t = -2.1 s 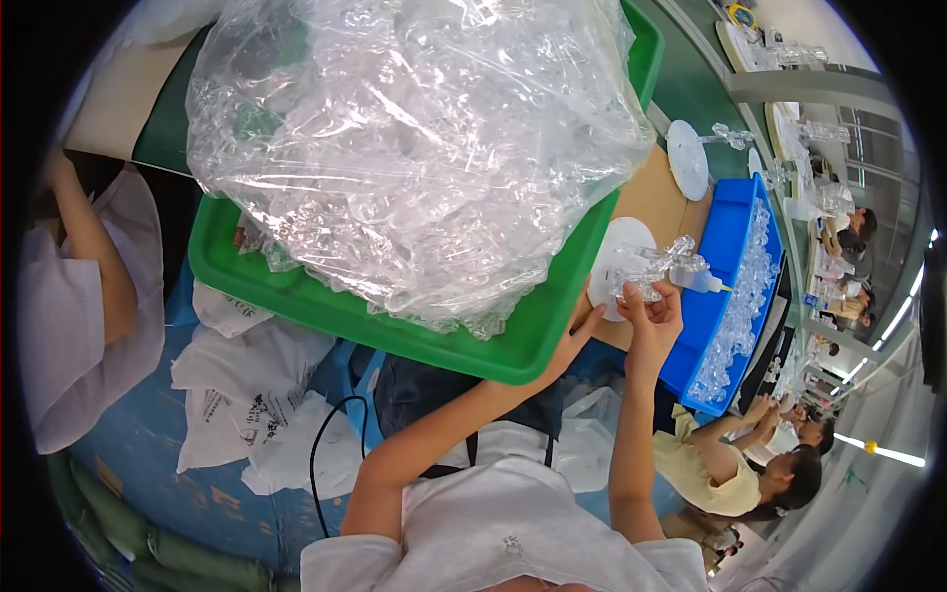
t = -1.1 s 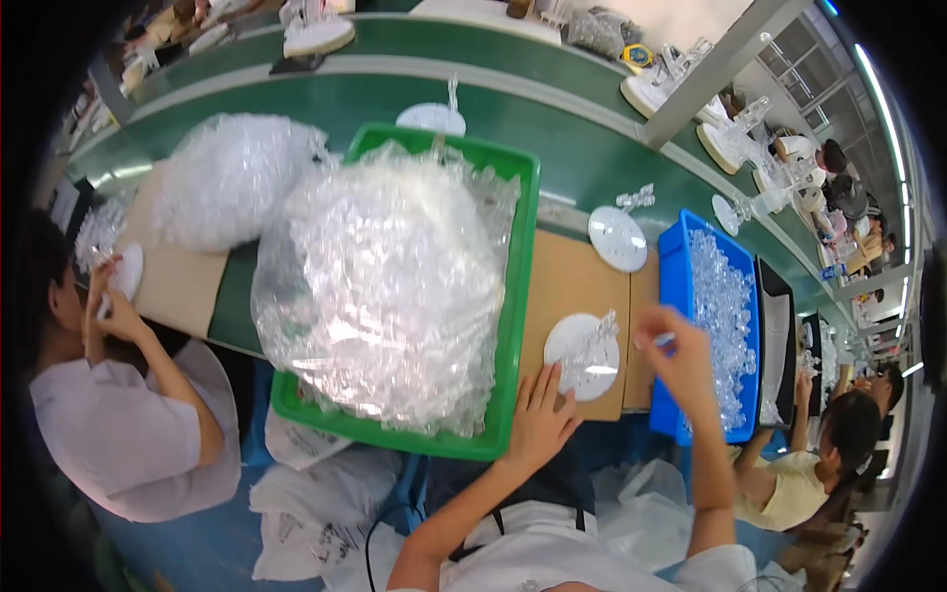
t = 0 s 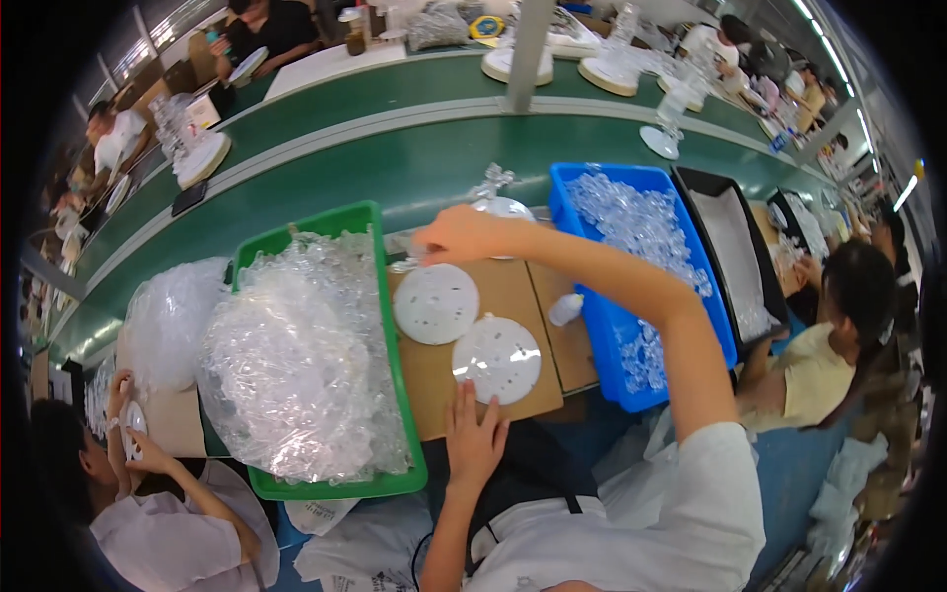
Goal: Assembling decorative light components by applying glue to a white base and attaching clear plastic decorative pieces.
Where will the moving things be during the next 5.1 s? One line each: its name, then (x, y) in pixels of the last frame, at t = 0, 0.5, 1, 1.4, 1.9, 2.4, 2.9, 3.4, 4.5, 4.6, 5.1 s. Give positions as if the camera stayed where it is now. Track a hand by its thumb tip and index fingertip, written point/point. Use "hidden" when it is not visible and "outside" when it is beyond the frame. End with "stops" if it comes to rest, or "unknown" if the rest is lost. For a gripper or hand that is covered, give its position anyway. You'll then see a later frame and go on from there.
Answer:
small glue bottle with yellow nozzle: (565, 309) (565, 309) (565, 309) (565, 309) (565, 309) (565, 309) (565, 309) (565, 309) (563, 408) (561, 400) (559, 413)
small clear plastic ornament: hidden (613, 260) (596, 373) (516, 396) (520, 402) (520, 381) (522, 375) (522, 372) (536, 353) stops
left hand: (505, 423)/(495, 400) (511, 426)/(496, 402) (507, 423)/(496, 400) (511, 420)/(500, 398) (504, 415)/(498, 399) (510, 421)/(497, 397) (519, 424)/(511, 393) (512, 426)/(508, 394) (517, 413)/(507, 380) stops
right hand: (430, 263)/(422, 249) (612, 283)/(609, 261) (612, 338)/(599, 344) (520, 384)/(534, 384) (529, 408)/(522, 391) (519, 379)/(532, 375) (519, 378)/(534, 372) (523, 379)/(533, 369) (550, 423)/(562, 395) (547, 416)/(559, 388) (543, 428)/(553, 400)

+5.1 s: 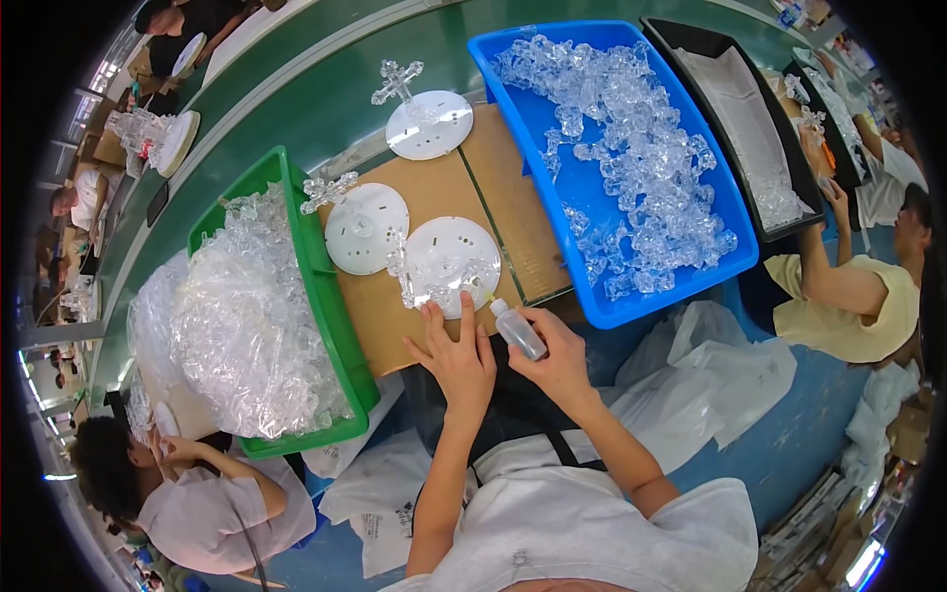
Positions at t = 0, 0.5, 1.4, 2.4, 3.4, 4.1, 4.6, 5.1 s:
small glue bottle with yellow nozzle: (519, 332) (530, 332) (528, 327) (509, 340) (525, 329) (526, 317) (530, 319) (538, 285)
left hand: (481, 330)/(466, 294) (494, 323)/(483, 286) (461, 330)/(450, 297) (464, 331)/(463, 304) (448, 284)/(456, 278) (443, 287)/(450, 285) stops
right hand: (513, 347)/(521, 312) (525, 348)/(535, 312) (524, 344)/(532, 307) (510, 355)/(514, 320) (523, 346)/(527, 312) (530, 330)/(526, 303) (533, 332)/(532, 306) (526, 310)/(550, 275)

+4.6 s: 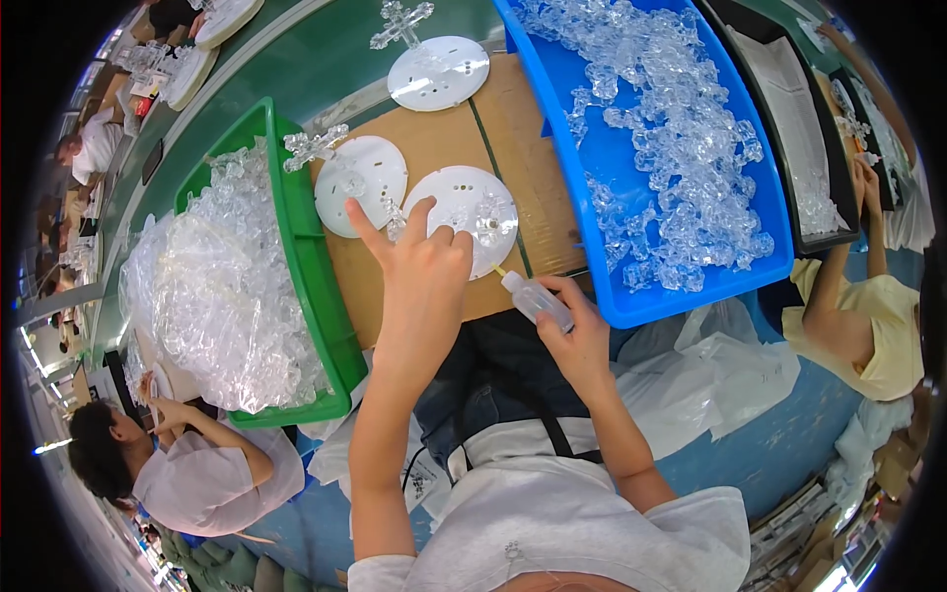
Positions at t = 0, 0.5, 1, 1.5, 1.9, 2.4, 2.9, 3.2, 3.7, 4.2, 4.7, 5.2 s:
white round base with clear cross: (462, 221) (461, 220) (447, 230) (416, 245) (330, 46) outside (222, 81) stops
white round base with clear cross: (361, 185) (361, 185) (361, 185) (361, 185) (361, 185) (361, 185) (411, 217) (380, 234) (380, 234) (380, 234) (422, 224) (444, 216)
small glue bottle with yellow nozzle: (537, 302) (550, 264) (538, 231) stops
small clear plastic ornament: hidden hidden hidden hidden hidden hidden (289, 146) (265, 170) (418, 260) (431, 259) (461, 224) (425, 243)
left hand: (443, 261)/(453, 258) (439, 259)/(456, 254) (441, 300)/(454, 278) (429, 302)/(424, 287) (426, 284)/(408, 256) (437, 258)/(396, 229) (470, 287)/(436, 257) (432, 320)/(410, 272) (420, 287)/(391, 254) (426, 303)/(383, 267) (468, 294)/(444, 261) (497, 293)/(470, 264)
right hand: (539, 313)/(541, 283) (533, 288)/(564, 252) (532, 250)/(567, 217) (449, 211)/(414, 222) outside outside (311, 145)/(304, 146) (282, 198)/(255, 193) (424, 280)/(430, 258) (428, 280)/(414, 245) (465, 225)/(459, 205) (414, 258)/(416, 230)

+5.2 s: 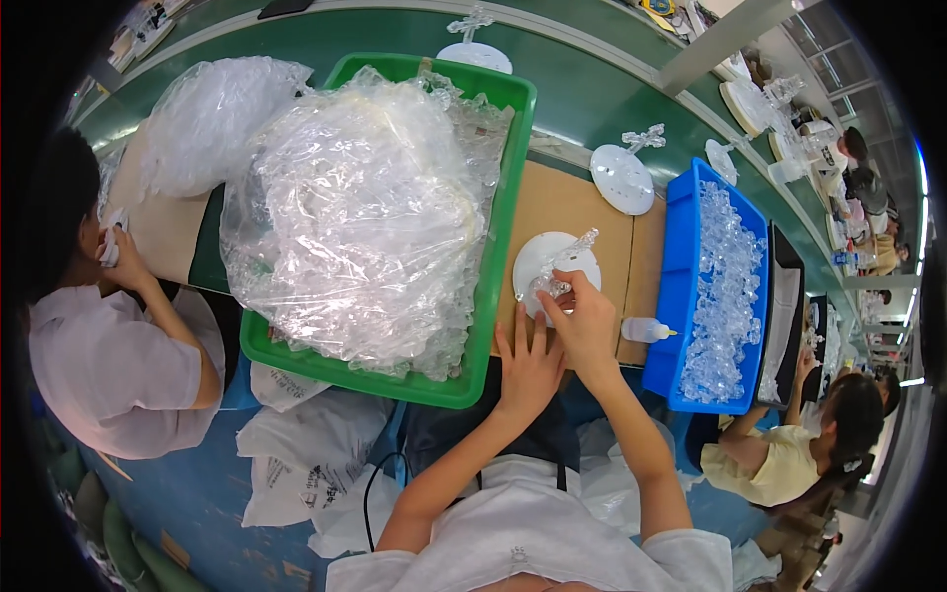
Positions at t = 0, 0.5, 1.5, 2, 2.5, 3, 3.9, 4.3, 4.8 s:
white round base with clear cross: (556, 277) (560, 275) (564, 273) (547, 283) (548, 292) (548, 292) (571, 298) (577, 304) (579, 304)
white round base with clear cross: (473, 61) (473, 61) (473, 61) (473, 61) (598, 81) (573, 174) (552, 185) stops
small clear plastic ornament: (546, 290) (558, 276) (558, 278) (537, 291) (537, 291) (537, 291) (571, 310) (584, 317) (579, 314)
left hand: (563, 355)/(561, 324) (569, 355)/(565, 325) (570, 354)/(557, 308) (556, 342)/(540, 297) unknown
right hand: (540, 297)/(554, 278) (546, 284)/(562, 274) (540, 289)/(556, 279) (615, 223)/(611, 195) (616, 70)/(613, 71) (584, 147)/(567, 142) (550, 325)/(571, 312) (584, 320)/(581, 320) (556, 322)/(578, 318)

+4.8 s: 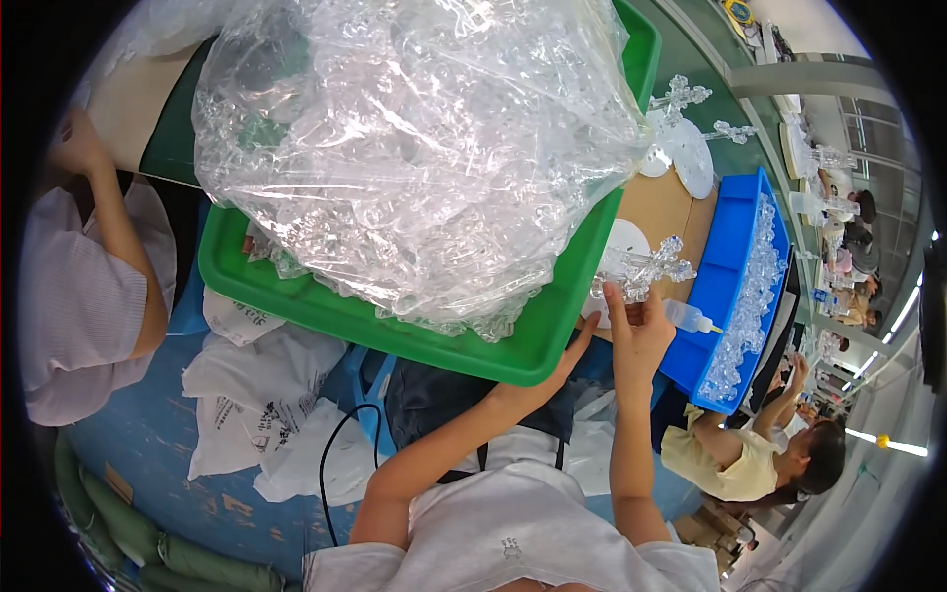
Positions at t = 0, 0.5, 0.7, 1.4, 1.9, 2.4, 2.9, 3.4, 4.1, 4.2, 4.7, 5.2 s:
small clear plastic ornament: (629, 284) (627, 282) (628, 288) (634, 281) (631, 280) (622, 279) (649, 294) (661, 300) (608, 265) (600, 261) stops
small clear plastic ornament: hidden hidden hidden hidden hidden hidden hidden hidden hidden hidden (783, 358) (690, 313)
left hand: (564, 345)/(592, 315) (566, 345)/(591, 314) (564, 344)/(592, 315) (567, 341)/(599, 310) (578, 338)/(600, 306) (584, 345)/(601, 313) (609, 315)/(597, 257) (612, 326)/(610, 277) (537, 346)/(559, 310) (530, 343)/(552, 312) (548, 350)/(573, 331) (542, 319)/(572, 292)
right hand: (607, 288)/(626, 288) (604, 288)/(621, 292) (612, 294)/(622, 292) (611, 285)/(627, 279) (603, 282)/(621, 284) (600, 281)/(618, 287) (640, 286)/(635, 281) (643, 296)/(645, 284) (603, 296)/(623, 278) (668, 340)/(680, 319) (737, 344)/(745, 336) (611, 282)/(618, 279)

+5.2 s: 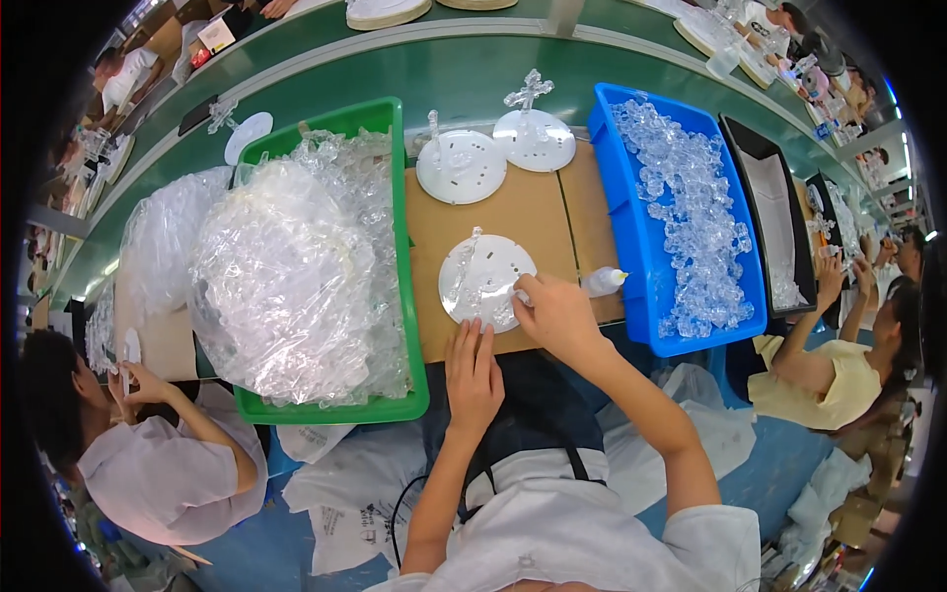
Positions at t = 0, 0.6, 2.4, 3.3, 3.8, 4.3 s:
white round base with clear cross: (487, 283) (488, 282) (496, 268) (497, 267) (508, 267) (507, 267)
small glue bottle with yellow nozzle: (602, 281) (602, 281) (565, 327) (567, 323) (568, 331) (576, 312)
small clear plastic ornament: (521, 296) (514, 296) (532, 260) stops
left hand: (487, 358)/(489, 326) (506, 355)/(496, 321) (520, 340)/(511, 298) (501, 346)/(495, 311) (531, 350)/(526, 316) (522, 351)/(522, 321)
right hand: (519, 298)/(526, 290) (524, 315)/(529, 296) (543, 338)/(557, 317) (545, 332)/(562, 316) (549, 340)/(564, 323) (554, 328)/(575, 304)

